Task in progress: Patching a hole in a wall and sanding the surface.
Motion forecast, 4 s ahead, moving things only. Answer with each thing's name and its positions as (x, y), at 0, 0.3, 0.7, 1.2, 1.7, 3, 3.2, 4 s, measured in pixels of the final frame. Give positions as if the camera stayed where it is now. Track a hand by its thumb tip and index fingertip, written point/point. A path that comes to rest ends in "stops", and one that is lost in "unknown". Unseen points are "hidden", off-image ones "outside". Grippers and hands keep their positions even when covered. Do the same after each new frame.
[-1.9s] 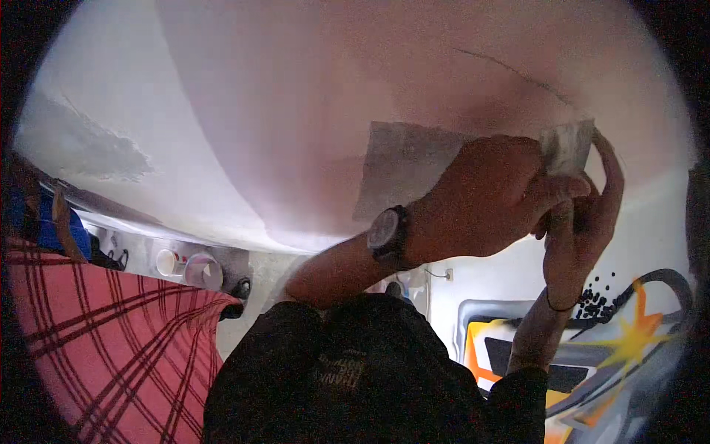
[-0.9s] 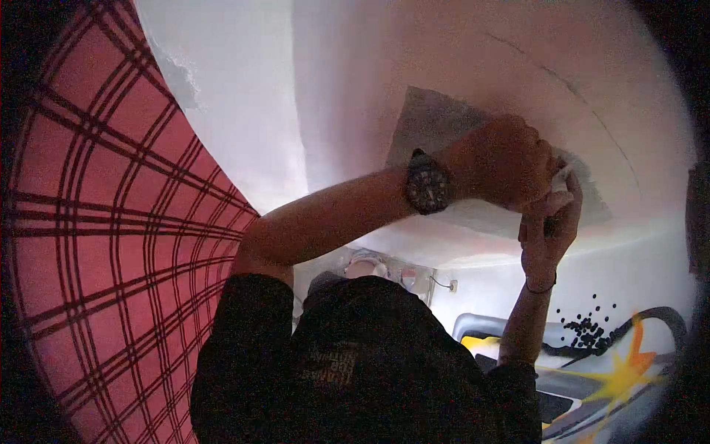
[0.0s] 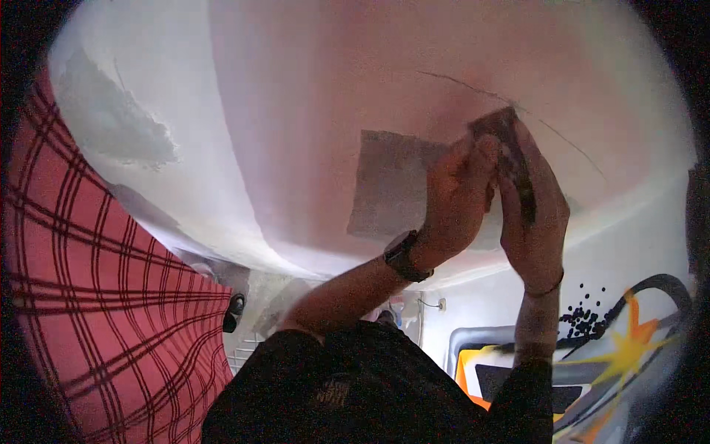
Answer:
metal putty knife: (508, 155) (488, 110) (490, 81) (530, 74) (508, 82) (509, 122) (520, 144) (520, 131)
left hand: (494, 144)/(503, 166) (466, 103)/(482, 145) (454, 86)/(484, 117) (494, 127)/(521, 156) (491, 147)/(494, 146) (491, 151)/(504, 106) (501, 160)/(513, 117) (499, 158)/(507, 106)
right hand: (513, 177)/(525, 126) (500, 128)/(479, 73) (491, 94)/(473, 37) (513, 77)/(509, 67) (488, 87)/(491, 61) (508, 149)/(528, 78) (508, 187)/(537, 114) (525, 158)/(531, 124)

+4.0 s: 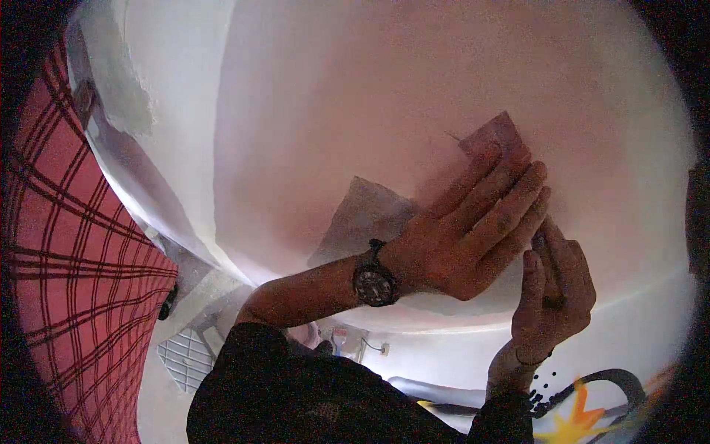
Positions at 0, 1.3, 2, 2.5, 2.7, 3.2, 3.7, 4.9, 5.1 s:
metal putty knife: (539, 222) (535, 207) (525, 195) (511, 184) (516, 184) (506, 181) (510, 178) (495, 225) (491, 193)
left hand: (510, 242)/(537, 195) (499, 227)/(517, 195) (494, 216)/(513, 184) (483, 201)/(495, 172) (480, 202)/(491, 176) (468, 193)/(480, 169) (468, 203)/(496, 184) (463, 227)/(494, 198) (458, 208)/(482, 170)
right hand: (534, 248)/(551, 218) (534, 250)/(550, 218) (537, 245)/(550, 209) (523, 232)/(536, 201) (524, 234)/(538, 202) (513, 231)/(526, 200) (507, 239)/(527, 200) (487, 277)/(501, 243) (497, 243)/(505, 209)

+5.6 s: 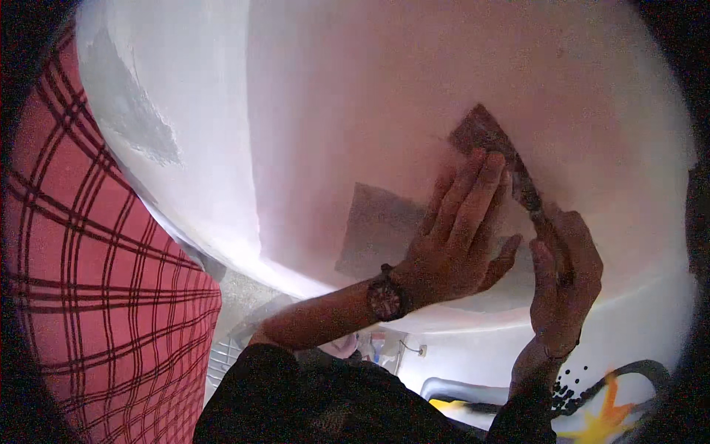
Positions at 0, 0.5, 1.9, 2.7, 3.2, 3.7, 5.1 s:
metal putty knife: (524, 189) (506, 183) (480, 145) (503, 179) (509, 177) (517, 171) (535, 183)
left hand: (509, 233)/(503, 174) (492, 229)/(490, 179) (438, 195)/(431, 130) (460, 225)/(469, 172) (472, 228)/(479, 171) (472, 216)/(483, 163) (482, 229)/(500, 178)
right hand: (539, 240)/(547, 208) (524, 238)/(530, 209) (494, 208)/(498, 153) (526, 239)/(535, 200) (526, 234)/(537, 195) (544, 232)/(553, 191) (551, 233)/(561, 199)

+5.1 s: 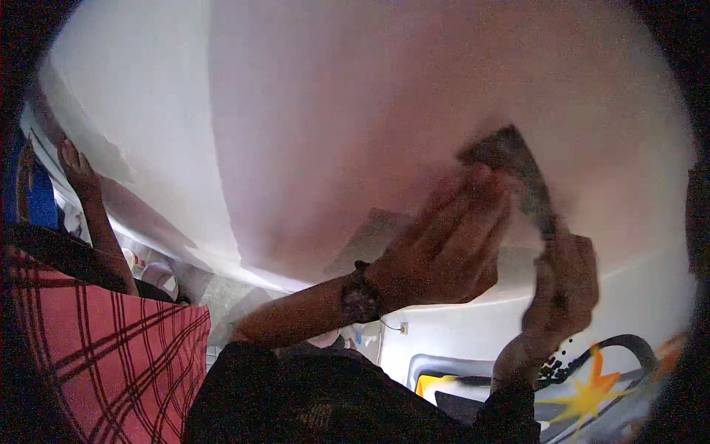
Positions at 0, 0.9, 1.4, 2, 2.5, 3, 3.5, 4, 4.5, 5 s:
metal putty knife: (537, 205) (505, 223) (491, 221) (457, 207) (460, 208) (502, 215) (490, 222) (488, 240) (472, 245) (470, 232)
left hand: (481, 251)/(502, 200) (474, 192)/(495, 197) (444, 164)/(481, 174) (407, 154)/(448, 174) (402, 157)/(439, 166) (451, 171)/(486, 180) (440, 184)/(474, 193) (445, 201)/(475, 206) (436, 206)/(468, 207) (424, 192)/(465, 199)
right hand: (550, 254)/(561, 222) (516, 258)/(524, 236) (502, 242)/(510, 224) (484, 237)/(488, 212) (476, 240)/(481, 217) (514, 245)/(520, 224) (508, 254)/(514, 230) (499, 264)/(507, 248) (488, 267)/(496, 251) (491, 261)/(499, 247)

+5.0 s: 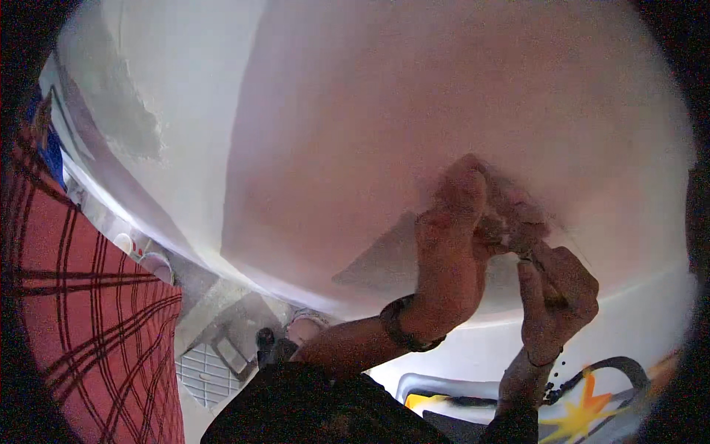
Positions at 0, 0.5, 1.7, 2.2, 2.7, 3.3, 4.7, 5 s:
metal putty knife: (513, 231) (515, 218) (518, 195) (502, 188) (491, 177) (507, 248) (463, 281) (463, 283)
left hand: (471, 184)/(509, 196) (471, 171)/(501, 172) (454, 135)/(500, 151) (442, 129)/(490, 144) (434, 120)/(478, 127) (467, 209)/(481, 225) (456, 280)/(454, 277) (456, 280)/(451, 278)
right hand: (528, 265)/(538, 248) (525, 250)/(537, 231) (529, 229)/(543, 207) (519, 226)/(528, 200) (518, 220)/(530, 193) (506, 282)/(518, 266) (438, 294)/(428, 291) (437, 294)/(427, 290)

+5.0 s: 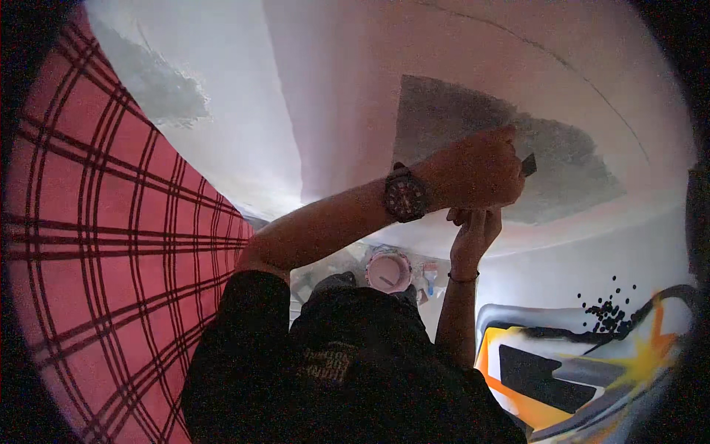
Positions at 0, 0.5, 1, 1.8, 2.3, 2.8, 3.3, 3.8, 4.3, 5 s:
metal putty knife: (505, 186) (499, 175) (462, 174) (453, 169) (465, 237) (461, 233) (428, 215) (382, 117) (369, 107) (371, 97)
left hand: (496, 183)/(490, 181) (490, 178)/(483, 175) (461, 152)/(472, 175) (458, 151)/(459, 175) (461, 230)/(466, 231) (464, 218)/(467, 228) (422, 207)/(433, 214) (374, 112)/(385, 130) (357, 107)/(364, 135) (359, 97)/(366, 132)
right hand: (482, 201)/(474, 200) (475, 192)/(467, 198) (450, 191)/(453, 185) (440, 211)/(438, 200) (475, 230)/(467, 215) (451, 265)/(443, 258) (437, 216)/(429, 204) (390, 116)/(387, 118) (377, 110)/(377, 111) (380, 105)/(378, 109)

